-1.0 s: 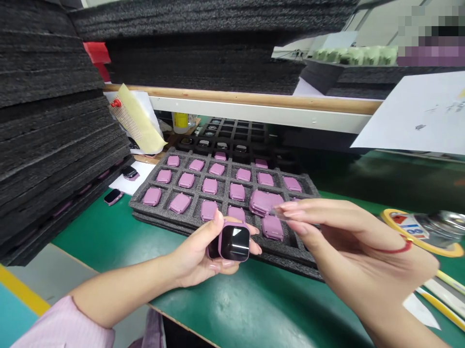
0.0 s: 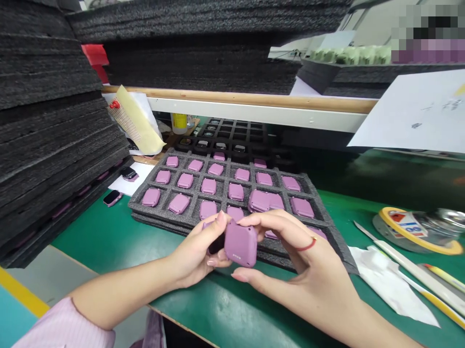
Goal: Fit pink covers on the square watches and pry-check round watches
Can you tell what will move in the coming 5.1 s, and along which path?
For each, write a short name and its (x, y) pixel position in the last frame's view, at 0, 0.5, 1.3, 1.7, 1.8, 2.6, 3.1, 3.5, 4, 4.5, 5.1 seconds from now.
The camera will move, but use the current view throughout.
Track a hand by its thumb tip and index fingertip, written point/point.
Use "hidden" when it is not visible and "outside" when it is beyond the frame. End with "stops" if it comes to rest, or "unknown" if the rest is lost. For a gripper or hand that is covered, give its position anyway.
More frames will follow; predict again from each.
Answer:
pink square smartwatch: (240, 244) (269, 201) (261, 197) (261, 197) (261, 197) (261, 197) (261, 197) (261, 197) hidden hidden hidden
pink square smartwatch: (216, 244) (222, 242) (233, 241) (233, 244) (232, 245) (232, 246) (241, 256) (234, 249) (263, 193) (254, 194) (259, 139)
clear protective film: hidden hidden (233, 241) (271, 225) (273, 223) (234, 245) hidden hidden hidden hidden hidden
left hand: (232, 211)/(241, 235) (226, 205)/(237, 243) (230, 207)/(247, 242) (231, 207)/(256, 243) (229, 207)/(257, 242) (231, 209)/(246, 244) (234, 218)/(243, 243) (233, 209)/(243, 238) (237, 211)/(237, 233) (251, 229)/(236, 242) (255, 233)/(237, 246)
right hand: (233, 260)/(237, 224) (260, 215)/(264, 192) (234, 255)/(241, 255) (279, 217)/(283, 230) (292, 211)/(297, 219) (279, 274)/(241, 263) (226, 263)/(228, 226) (232, 253)/(232, 221) (254, 204)/(258, 173) (253, 204)/(246, 192) (250, 144)/(252, 139)

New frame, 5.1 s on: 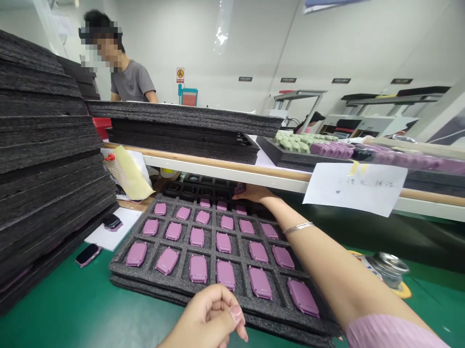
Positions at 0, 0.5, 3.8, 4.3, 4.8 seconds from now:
pink square smartwatch: (240, 189) (261, 193) hidden hidden hidden
stack of pink smartwatches: hidden hidden (173, 183) (182, 181) (224, 283)
right hand: (233, 193)/(234, 188) (254, 196)/(255, 193) (166, 185)/(167, 182) (175, 185)/(177, 179) (214, 290)/(208, 256)

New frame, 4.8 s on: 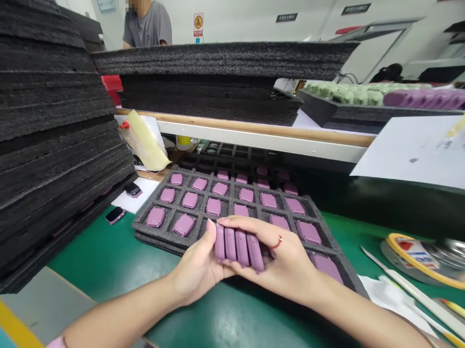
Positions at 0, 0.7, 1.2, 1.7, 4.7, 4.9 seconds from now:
stack of pink smartwatches: (239, 247) (256, 268) (256, 268) (254, 269) (242, 272) (242, 265)
left hand: (215, 213)/(247, 228) (239, 241)/(260, 261) (280, 307)/(270, 269) (280, 310)/(267, 275) (276, 316)/(269, 261) (271, 301)/(254, 251)
right hand: (228, 253)/(224, 221) (234, 281)/(243, 219) (234, 284)/(248, 212) (233, 286)/(252, 211) (228, 277)/(231, 223) (229, 282)/(239, 216)

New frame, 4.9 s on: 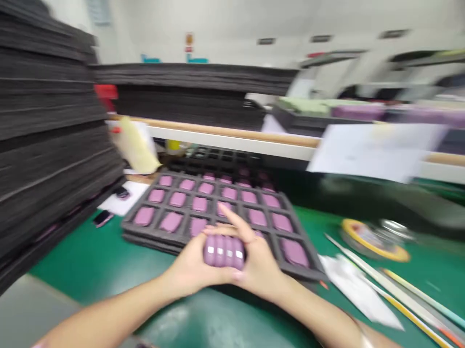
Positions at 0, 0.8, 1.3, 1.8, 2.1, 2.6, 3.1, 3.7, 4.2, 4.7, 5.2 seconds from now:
stack of pink smartwatches: (224, 251) (233, 254) (233, 256) (234, 258) (233, 258) (228, 260) (224, 262) (225, 267) (223, 265) (229, 257) (231, 256)
left hand: (246, 278)/(236, 241) (222, 225)/(237, 232) (218, 229)/(237, 237) (230, 255)/(236, 244) (238, 260)/(239, 240) (242, 270)/(237, 235) (252, 291)/(238, 236) (246, 289)/(243, 250) (245, 280)/(243, 250) (241, 281)/(235, 223) (249, 294)/(218, 205)
right hand: (213, 269)/(220, 208) (212, 271)/(226, 207) (212, 274)/(232, 204) (215, 273)/(233, 205) (215, 274)/(232, 207) (212, 275)/(227, 212) (221, 306)/(235, 216) (244, 223)/(216, 214) (228, 269)/(211, 218) (208, 277)/(218, 208) (213, 269)/(234, 202)

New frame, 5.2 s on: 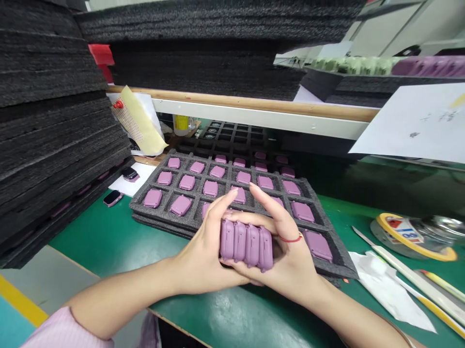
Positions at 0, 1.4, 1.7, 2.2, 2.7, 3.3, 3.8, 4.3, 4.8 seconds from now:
stack of pink smartwatches: (246, 244) (223, 239) (213, 244) (212, 243) (216, 242) (219, 242) (216, 242) (223, 236) (214, 240)
pink square smartwatch: hidden (243, 235) (240, 242) (238, 240) (241, 240) (241, 245) (242, 237) (263, 204) (260, 203)
clear protective film: hidden (271, 206) (264, 214) (254, 227) (243, 239) hidden hidden hidden hidden
left hand: (263, 282)/(233, 187) (230, 222)/(244, 222) (221, 221)/(253, 225) (220, 217)/(255, 226) (222, 219)/(249, 224) (238, 231)/(246, 228) (228, 219)/(250, 229) (231, 219)/(245, 221) (227, 208)/(241, 236)
right hand: (224, 255)/(254, 184) (289, 223)/(298, 222) (230, 260)/(237, 215) (235, 262)/(240, 207) (283, 268)/(255, 262) (230, 257)/(233, 219) (243, 243)/(240, 212) (260, 209)/(258, 193) (235, 247)/(239, 246)

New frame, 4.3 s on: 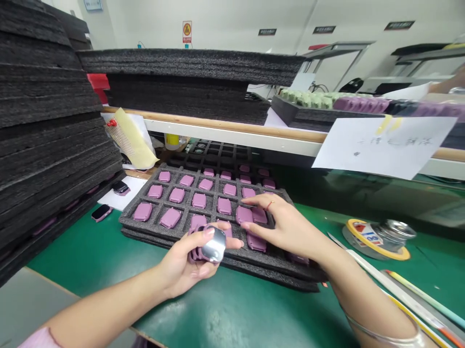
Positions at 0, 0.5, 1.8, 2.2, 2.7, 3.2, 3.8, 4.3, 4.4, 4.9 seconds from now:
stack of pink smartwatches: (209, 246) (201, 250) (199, 257) (202, 252) (199, 248) (206, 248) (212, 249) stops
pink square smartwatch: (214, 245) (215, 245) (217, 251) (218, 256) (220, 247) (248, 210) (243, 214) stops
clear protective film: hidden hidden hidden hidden hidden hidden (219, 247) (248, 231) (253, 220) (246, 217)
left hand: (215, 229)/(228, 231) (211, 219)/(224, 245) (212, 222)/(230, 243) (220, 234)/(226, 252) (212, 228)/(235, 250) (217, 227)/(221, 246) (215, 218)/(227, 249) (216, 218)/(237, 239) stops
right hand: (243, 220)/(242, 204) (219, 256)/(222, 254) (259, 277)/(224, 268) (210, 272)/(212, 229) (218, 266)/(216, 231) (246, 217)/(246, 204) (219, 261)/(227, 262) (259, 221)/(265, 233) (279, 212)/(283, 224) (256, 230)/(252, 229)

